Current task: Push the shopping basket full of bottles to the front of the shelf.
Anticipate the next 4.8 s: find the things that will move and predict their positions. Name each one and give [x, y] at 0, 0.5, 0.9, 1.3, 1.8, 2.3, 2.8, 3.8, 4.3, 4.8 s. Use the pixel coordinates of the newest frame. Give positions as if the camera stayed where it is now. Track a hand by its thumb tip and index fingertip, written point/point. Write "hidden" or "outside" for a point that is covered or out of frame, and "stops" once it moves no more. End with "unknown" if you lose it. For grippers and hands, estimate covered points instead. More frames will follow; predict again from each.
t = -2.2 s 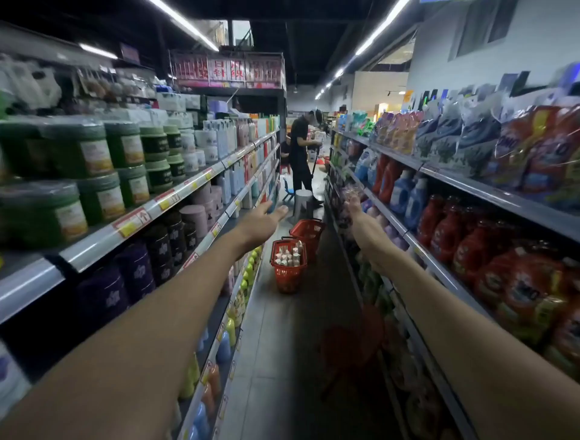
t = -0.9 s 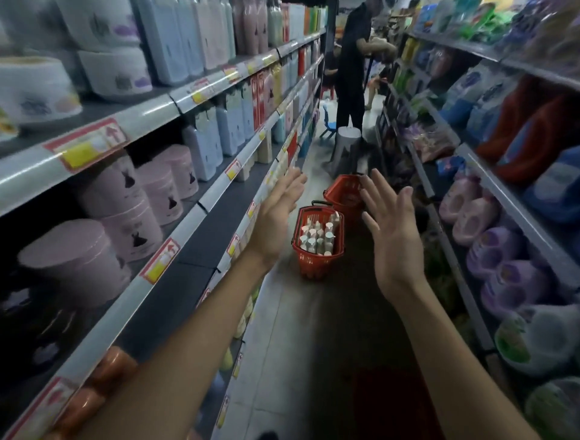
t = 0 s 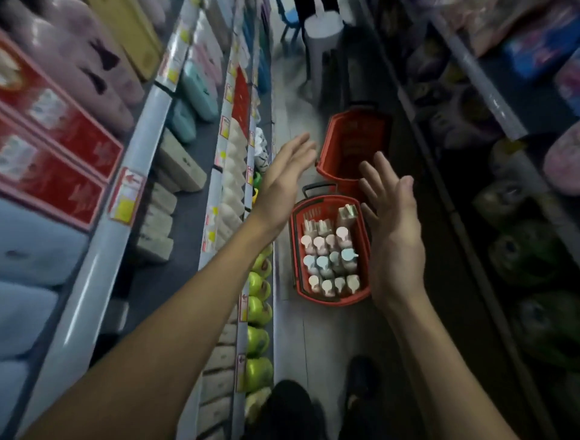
red shopping basket of bottles: [331, 249] [331, 249] [331, 249] [334, 253] [338, 256] [358, 244] [364, 246] [367, 271] [377, 303] [405, 346]
left hand: [312, 150]/[312, 134] [324, 166]/[326, 160] [325, 197]/[326, 190] [326, 201]/[327, 193] [316, 202]/[323, 192] [311, 220]/[308, 211] [315, 222]/[310, 215] [330, 232]/[327, 231] [342, 249]/[341, 247] [389, 273]/[390, 268]
right hand: [407, 178]/[378, 153] [369, 183]/[368, 176] [351, 233]/[364, 233] [341, 278]/[356, 281] [351, 297]/[367, 298] [396, 264]/[414, 256] [412, 262]/[428, 257] [422, 298]/[429, 313] [422, 344]/[432, 362] [428, 432]/[435, 438]

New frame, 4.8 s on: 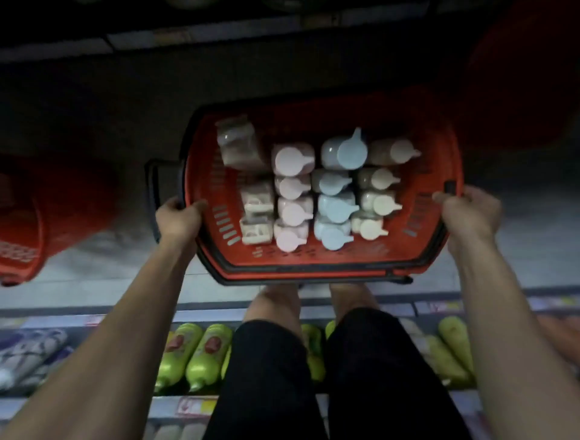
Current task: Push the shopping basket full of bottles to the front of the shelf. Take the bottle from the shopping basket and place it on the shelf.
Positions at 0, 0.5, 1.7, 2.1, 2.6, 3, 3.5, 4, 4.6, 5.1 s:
red shopping basket of bottles: [319, 186] [422, 185] outside outside [500, 285] [485, 272] [468, 258] stops
left hand: [208, 203]/[200, 200] [327, 74]/[304, 52] outside outside outside unknown
right hand: [431, 193]/[438, 185] [526, 283]/[538, 281] outside [515, 406]/[505, 405] unknown

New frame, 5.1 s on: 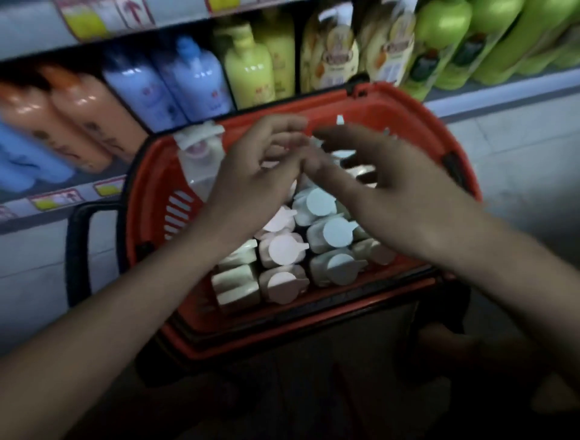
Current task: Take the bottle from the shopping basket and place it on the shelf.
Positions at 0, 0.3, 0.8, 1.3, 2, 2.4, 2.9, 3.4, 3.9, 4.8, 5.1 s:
cream pump bottle with round tag: outside outside outside outside [371, 160] [366, 150] [385, 37] [348, 28] outside hidden hidden
left hand: [310, 148]/[310, 129] [281, 146]/[271, 122] [292, 151]/[282, 109] [361, 180]/[347, 121] [353, 150]/[333, 106] [318, 194]/[319, 151] [384, 165]/[358, 83] [361, 89]/[363, 43] outside unknown
right hand: [311, 156]/[307, 128] [292, 213]/[293, 183] [318, 175]/[320, 178] [396, 201]/[410, 196] [363, 177]/[349, 160] [356, 161]/[348, 145] outside outside outside unknown

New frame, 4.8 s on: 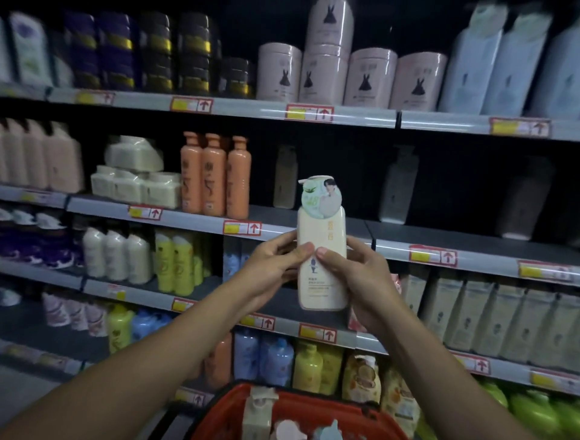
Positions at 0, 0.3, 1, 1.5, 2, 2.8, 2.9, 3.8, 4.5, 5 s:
cream pump bottle with round tag: [322, 249] [293, 233] [281, 184] [279, 183] [279, 181] [273, 177] stops
cream pump bottle with round tag: hidden hidden hidden hidden hidden hidden hidden outside [354, 432] [356, 407]
left hand: [313, 248]/[310, 235] [285, 236]/[279, 222] [276, 198]/[266, 180] [269, 204]/[262, 179] [269, 202]/[264, 178] [289, 210]/[284, 190] [294, 224]/[292, 204] outside/[311, 430] outside/[327, 416] outside/[340, 387]
right hand: [320, 254]/[326, 239] [288, 237]/[300, 226] [279, 191]/[288, 185] [276, 196]/[291, 191] [275, 200]/[285, 206] [292, 203]/[300, 200] [301, 217]/[309, 214] outside [363, 398]/[371, 415] [379, 376]/[383, 388]

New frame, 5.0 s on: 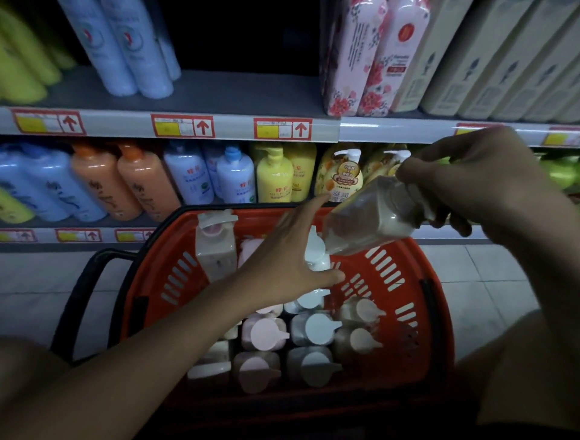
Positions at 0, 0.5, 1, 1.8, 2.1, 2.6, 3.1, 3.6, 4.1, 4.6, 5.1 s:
cream pump bottle with round tag: [376, 216] [337, 193] [275, 160] outside outside outside outside outside stops
left hand: [346, 275]/[332, 191] [326, 225]/[300, 177] [270, 144]/[293, 158] outside unknown
right hand: [404, 163]/[410, 180] [375, 143]/[370, 186] [294, 206]/[291, 192] outside outside outside outside outside [298, 120]/[311, 119] [344, 283]/[338, 273] [346, 325]/[353, 319]

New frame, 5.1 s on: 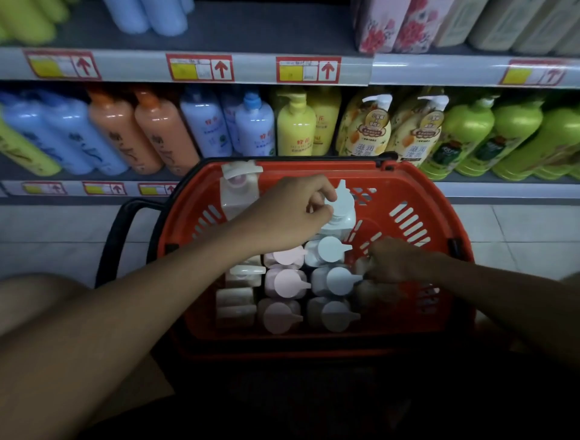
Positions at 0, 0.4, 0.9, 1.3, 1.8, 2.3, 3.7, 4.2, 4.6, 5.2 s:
cream pump bottle with round tag: [370, 267] [401, 203] [307, 70] outside outside hidden outside outside outside hidden
left hand: [329, 207]/[335, 201] [353, 221]/[356, 181] [325, 135]/[290, 84] outside/[248, 6] outside unknown
right hand: [365, 278]/[373, 273] [408, 145]/[432, 174] outside/[333, 60] [244, 75]/[259, 65] outside unknown

